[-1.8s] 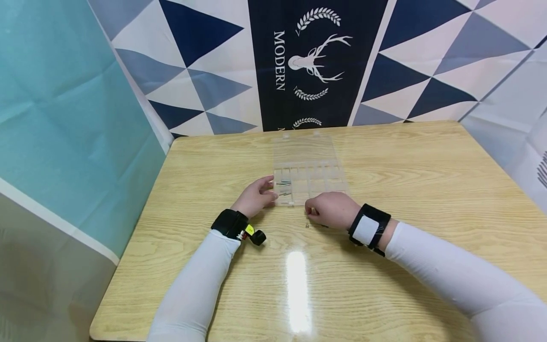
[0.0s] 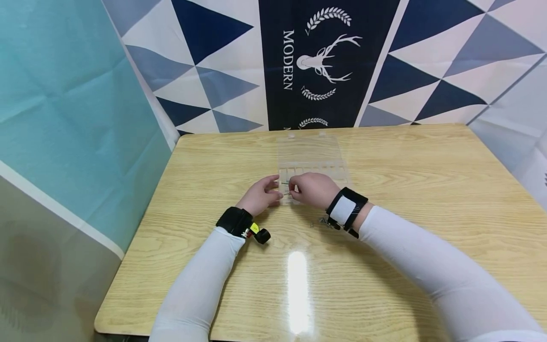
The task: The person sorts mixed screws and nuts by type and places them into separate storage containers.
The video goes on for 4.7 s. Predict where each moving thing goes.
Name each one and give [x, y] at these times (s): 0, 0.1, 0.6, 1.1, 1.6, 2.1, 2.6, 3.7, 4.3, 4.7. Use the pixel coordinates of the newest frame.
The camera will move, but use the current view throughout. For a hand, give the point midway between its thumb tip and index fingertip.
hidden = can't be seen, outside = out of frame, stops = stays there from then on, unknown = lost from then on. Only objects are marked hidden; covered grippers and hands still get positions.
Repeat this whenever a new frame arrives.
silver hex nut: hidden hidden hidden hidden hidden [345, 213] [344, 213] [340, 202] [308, 176] [307, 182]
right hand: [300, 192] [301, 191] [320, 194] [348, 204] [354, 213] [353, 214] [358, 215] [351, 204] [318, 176] [316, 182]

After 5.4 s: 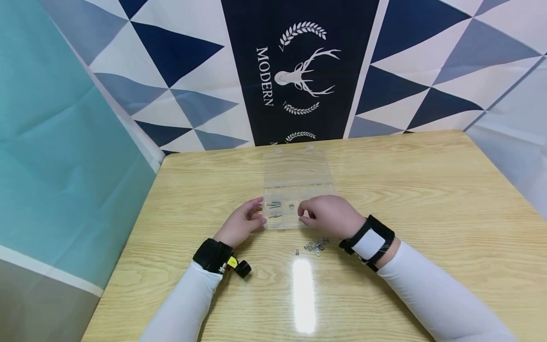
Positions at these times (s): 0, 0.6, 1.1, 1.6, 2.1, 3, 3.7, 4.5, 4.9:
silver hex nut: hidden hidden [319, 246] [319, 246] [316, 236] [289, 199] [294, 203] [296, 210] [296, 210]
right hand: [309, 219] [333, 247] [335, 249] [334, 248] [329, 237] [298, 201] [302, 202] [340, 224] [350, 237]

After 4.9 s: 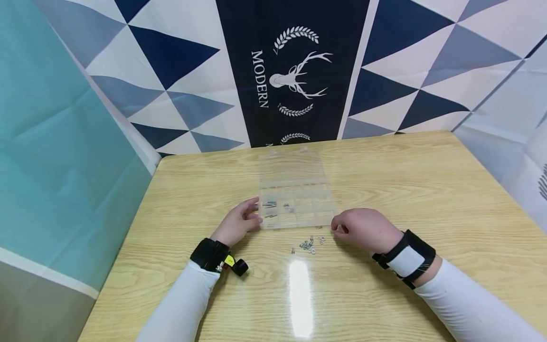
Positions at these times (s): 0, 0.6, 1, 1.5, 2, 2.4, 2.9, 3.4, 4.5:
short silver screw: [335, 234] [335, 232] [332, 232] [310, 222] [292, 215] [291, 216] [292, 217] stops
right hand: [344, 235] [348, 235] [346, 234] [320, 222] [301, 216] [300, 216] [300, 216] [318, 227] [332, 241]

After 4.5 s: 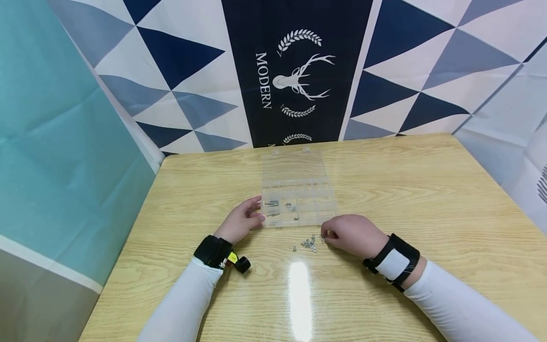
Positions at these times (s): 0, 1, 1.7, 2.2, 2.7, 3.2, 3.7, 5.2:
short silver screw: [323, 237] [322, 236] [293, 214] [293, 214] [292, 215] stops
right hand: [333, 239] [335, 239] [302, 214] [301, 213] [302, 213] [311, 226] [320, 234] [323, 227]

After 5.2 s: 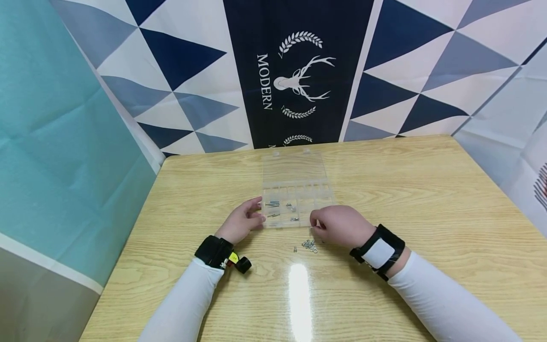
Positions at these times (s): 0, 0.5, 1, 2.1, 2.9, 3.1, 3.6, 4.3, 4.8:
small silver nut: [312, 226] [309, 199] stops
small silver nut: hidden hidden hidden hidden [310, 240] [311, 240] [311, 236] [309, 207] [306, 200]
right hand: [323, 228] [319, 199] [319, 198] [323, 223] [322, 244] [323, 244] [322, 237] [319, 208] [317, 200]

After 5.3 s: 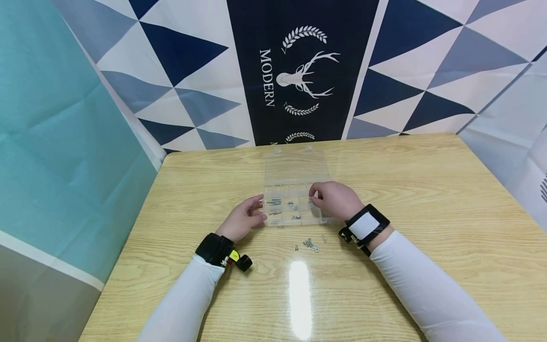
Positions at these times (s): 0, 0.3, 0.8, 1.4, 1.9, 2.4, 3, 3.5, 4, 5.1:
small silver nut: hidden hidden hidden hidden [310, 240] [309, 239] [309, 239] [310, 239] [310, 214] [312, 200]
right hand: [320, 199] [320, 200] [318, 213] [321, 231] [320, 242] [322, 243] [323, 242] [323, 240] [321, 214] [321, 200]

